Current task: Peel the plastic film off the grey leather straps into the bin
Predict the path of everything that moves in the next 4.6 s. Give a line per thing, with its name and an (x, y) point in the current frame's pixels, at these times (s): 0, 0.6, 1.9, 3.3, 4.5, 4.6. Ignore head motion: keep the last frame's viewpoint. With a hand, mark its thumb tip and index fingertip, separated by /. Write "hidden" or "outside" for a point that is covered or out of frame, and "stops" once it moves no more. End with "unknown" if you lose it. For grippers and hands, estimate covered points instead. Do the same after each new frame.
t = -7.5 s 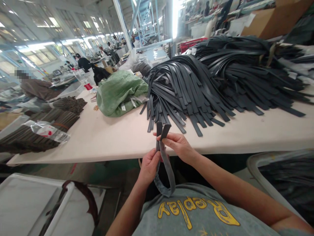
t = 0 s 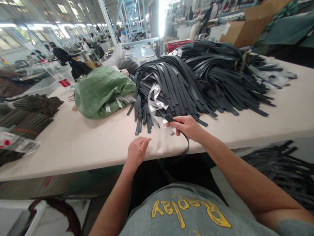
grey leather strap: (187, 143) (195, 148) (188, 151) (136, 183) (168, 179) (154, 190)
translucent plastic film sleeve: (160, 141) (171, 138) (167, 135) (119, 183) (133, 176) (133, 177)
left hand: (149, 140)/(153, 141) (179, 145)/(177, 147) (178, 142)/(175, 142) (123, 186)/(123, 189) (131, 179)/(130, 181) (131, 179)/(131, 181)
right hand: (169, 123)/(167, 126) (175, 127)/(171, 130) (198, 154)/(191, 137) (141, 184)/(130, 171) unknown

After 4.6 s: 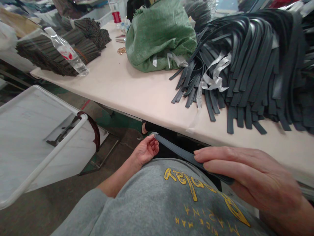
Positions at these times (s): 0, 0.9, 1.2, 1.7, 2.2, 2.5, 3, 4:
grey leather strap: (183, 153) (153, 157) (149, 161) (191, 154) (283, 192) outside hidden hidden
translucent plastic film sleeve: (155, 136) (140, 149) (138, 154) (185, 163) (272, 202) outside hidden hidden
translucent plastic film sleeve: hidden hidden hidden hidden hidden hidden (194, 119) (198, 136)
left hand: (153, 136)/(153, 137) (119, 128)/(122, 123) (129, 125)/(133, 124) (184, 148)/(187, 144) (230, 185)/(223, 187) (226, 183)/(223, 180) (191, 142)/(189, 142) (202, 145)/(201, 146)
right hand: (216, 168)/(200, 171) (184, 160)/(181, 169) (183, 140)/(176, 144) (228, 122)/(214, 120) unknown

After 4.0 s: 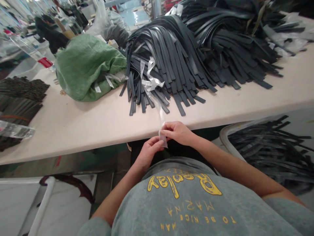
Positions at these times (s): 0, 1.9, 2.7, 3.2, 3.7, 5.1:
grey leather strap: hidden (167, 105) (140, 147) (134, 144) (130, 146) (131, 150)
translucent plastic film sleeve: (162, 131) (125, 147) (120, 147) (121, 145) (115, 150) (115, 154)
left hand: (164, 140)/(167, 139) (127, 146)/(125, 143) (121, 144)/(122, 146) (120, 145)/(121, 144) (116, 149)/(117, 148) (118, 153)/(119, 150)
right hand: (160, 132)/(161, 135) (163, 99)/(164, 102) (143, 147)/(147, 148) (138, 146)/(142, 147) (136, 144)/(130, 140) (131, 148)/(124, 144)

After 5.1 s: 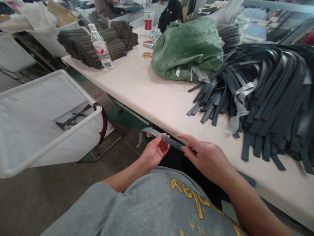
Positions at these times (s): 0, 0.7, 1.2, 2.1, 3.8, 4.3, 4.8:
grey leather strap: (177, 144) (184, 155) (173, 155) (158, 160) outside hidden hidden
translucent plastic film sleeve: (152, 132) (158, 138) (159, 140) (151, 153) outside hidden hidden
translucent plastic film sleeve: hidden hidden hidden hidden hidden (245, 132) (243, 125)
left hand: (160, 135)/(163, 134) (157, 135)/(159, 135) (159, 140)/(161, 140) (128, 125)/(132, 122) unknown
right hand: (183, 145)/(177, 136) (212, 171)/(197, 168) (191, 164)/(179, 166) (189, 172)/(187, 183) outside unknown

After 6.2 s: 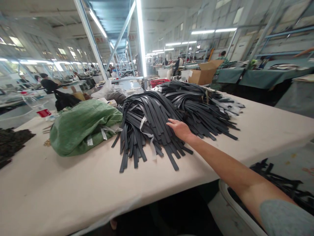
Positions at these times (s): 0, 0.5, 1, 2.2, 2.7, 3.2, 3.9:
grey leather strap: hidden hidden (170, 121) (132, 232) outside outside outside
translucent plastic film sleeve: hidden hidden (92, 235) outside outside outside outside
right hand: (171, 127)/(166, 125) (172, 125)/(170, 127) (173, 123)/(171, 125) (136, 233)/(125, 222) outside/(114, 227) outside/(107, 232) outside

